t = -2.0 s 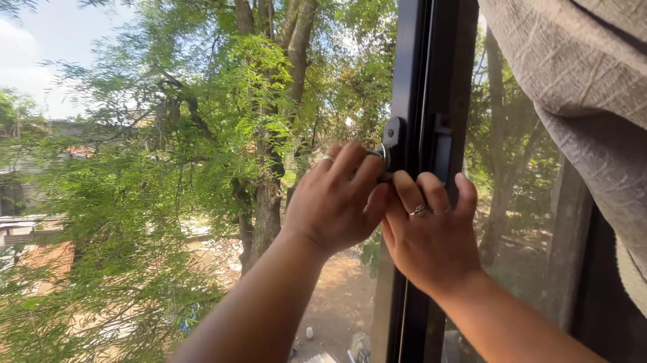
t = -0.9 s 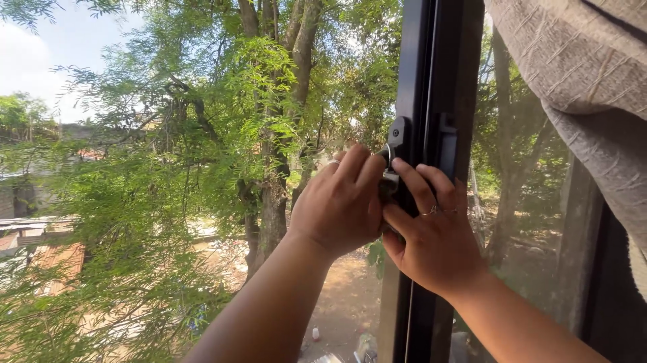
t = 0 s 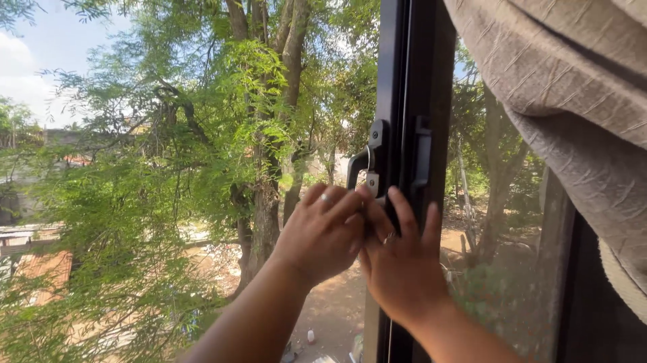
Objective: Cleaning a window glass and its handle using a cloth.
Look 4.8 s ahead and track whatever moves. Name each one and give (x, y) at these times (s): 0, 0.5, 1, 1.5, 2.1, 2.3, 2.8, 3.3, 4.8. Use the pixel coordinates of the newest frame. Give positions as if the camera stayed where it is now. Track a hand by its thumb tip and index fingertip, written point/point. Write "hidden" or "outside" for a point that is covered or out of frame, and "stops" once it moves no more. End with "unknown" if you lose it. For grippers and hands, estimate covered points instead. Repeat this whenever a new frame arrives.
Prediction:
grey cleaning cloth: (364, 220) (353, 246) (370, 278) (349, 274) (356, 291) (349, 293) (357, 271) (351, 258) (347, 314)
left hand: (362, 232)/(362, 222) (350, 264)/(354, 253) (353, 307)/(365, 281) (342, 320)/(353, 270) (340, 346)/(346, 290) (334, 350)/(340, 295) (345, 312)/(346, 269) (328, 298)/(334, 258) (313, 361)/(314, 307)
right hand: (360, 249)/(363, 216) (361, 295)/(370, 274) (358, 321)/(364, 289) (350, 323)/(359, 277) (339, 342)/(356, 290) (342, 345)/(351, 293) (347, 318)/(357, 274) (332, 305)/(343, 259) outside/(328, 315)

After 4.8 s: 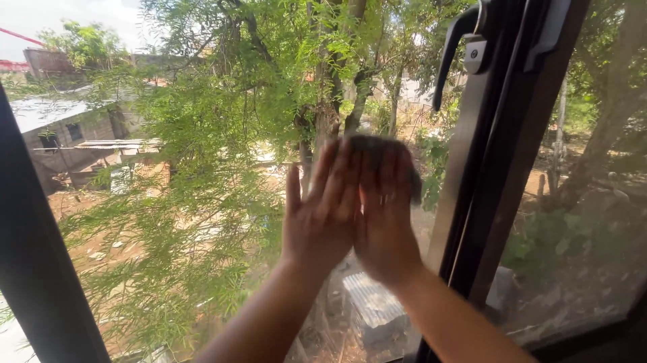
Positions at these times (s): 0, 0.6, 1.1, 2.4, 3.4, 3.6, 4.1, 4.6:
grey cleaning cloth: (382, 159) (378, 171) (377, 146) (316, 179) (337, 144) (389, 149) (383, 147) (306, 118)
left hand: (350, 195)/(354, 150) (348, 206)/(357, 166) (362, 186)/(367, 157) (291, 218)/(295, 195) (313, 188)/(324, 161) (367, 190)/(380, 158) (352, 190)/(363, 156) (270, 161)/(275, 141)
right hand: (358, 199)/(365, 157) (358, 214)/(372, 168) (351, 197)/(374, 142) (290, 231)/(304, 177) (316, 199)/(334, 147) (365, 198)/(385, 148) (347, 196)/(375, 146) (271, 173)/(290, 113)

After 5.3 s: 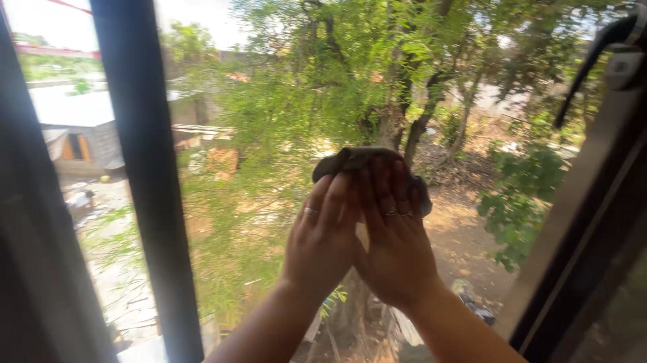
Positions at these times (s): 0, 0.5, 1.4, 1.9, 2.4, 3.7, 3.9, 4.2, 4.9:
grey cleaning cloth: (370, 169) (478, 172) outside outside outside outside outside outside outside
left hand: (350, 222)/(355, 186) (446, 222)/(474, 184) (456, 39)/outside (448, 25)/outside outside (421, 10)/outside outside outside (316, 11)/outside
right hand: (352, 227)/(367, 174) (434, 234)/(484, 176) (476, 44)/outside (432, 17)/outside outside (428, 4)/outside (402, 2)/outside outside (326, 5)/outside

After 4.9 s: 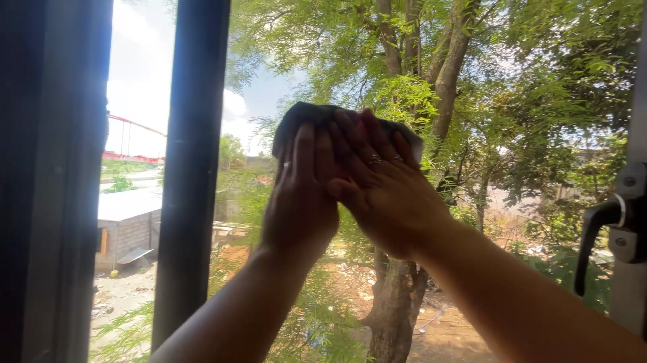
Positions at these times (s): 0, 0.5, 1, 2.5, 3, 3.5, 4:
grey cleaning cloth: (342, 125) (418, 121) (421, 119) (432, 124) (456, 119) (476, 129) (474, 135)
left hand: (326, 179)/(324, 126) (419, 176)/(405, 120) (415, 177)/(396, 122) (383, 165)/(376, 133) (405, 174)/(395, 140) (448, 201)/(463, 149) (451, 206)/(442, 147)
right hand: (334, 179)/(337, 122) (414, 183)/(421, 119) (415, 174)/(420, 111) (443, 173)/(413, 129) (455, 169)/(441, 121) (452, 195)/(446, 139) (452, 199)/(439, 150)

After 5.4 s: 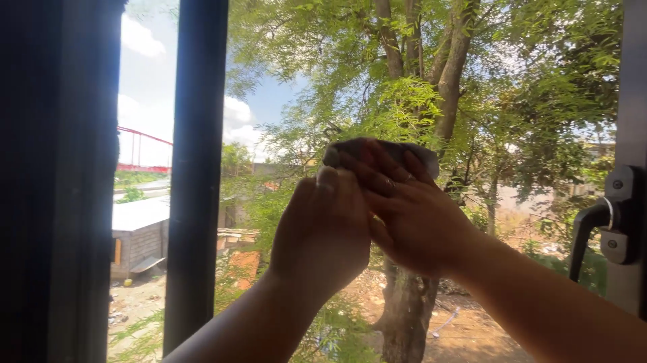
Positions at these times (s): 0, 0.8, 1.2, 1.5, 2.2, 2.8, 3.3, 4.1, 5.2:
grey cleaning cloth: (380, 159) (307, 140) (286, 124) (285, 136) (409, 85) (598, 48) (628, 116) outside outside
left hand: (355, 220)/(343, 189) (314, 197)/(269, 147) (292, 178)/(239, 134) (304, 199)/(249, 148) (492, 132)/(436, 60) outside/(634, 26) outside outside outside
right hand: (365, 214)/(340, 172) (303, 196)/(274, 153) (271, 184)/(244, 146) (293, 198)/(250, 154) (409, 160)/(390, 109) outside/(599, 66) (636, 186)/(618, 125) (631, 258)/outside (587, 297)/(629, 189)

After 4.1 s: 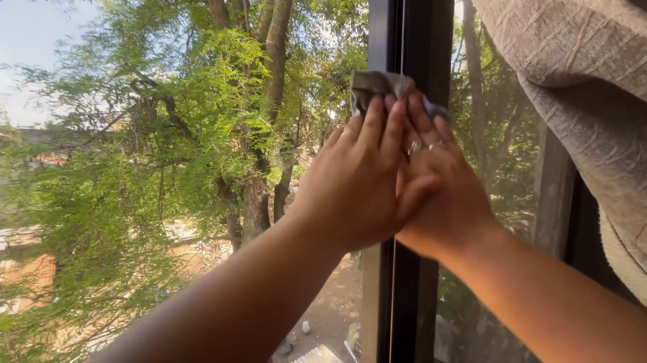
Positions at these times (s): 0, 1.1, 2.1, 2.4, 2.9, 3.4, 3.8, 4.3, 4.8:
grey cleaning cloth: (392, 95) (390, 107) (412, 100) (418, 107) (412, 109) (410, 119) (409, 131) (410, 122) (415, 126)
left hand: (433, 178)/(390, 101) (435, 196)/(398, 115) (398, 144)/(388, 99) (410, 122)/(387, 97) (416, 126)/(387, 117) (415, 136)/(392, 123) (406, 147)/(381, 122) (415, 138)/(379, 115) (419, 144)/(379, 123)
right hand: (380, 177)/(387, 108) (358, 208)/(376, 129) (425, 124)/(423, 115) (415, 110)/(434, 104) (410, 107)/(432, 108) (407, 126)/(423, 115) (396, 143)/(421, 116) (407, 128)/(427, 114) (411, 135)/(432, 118)

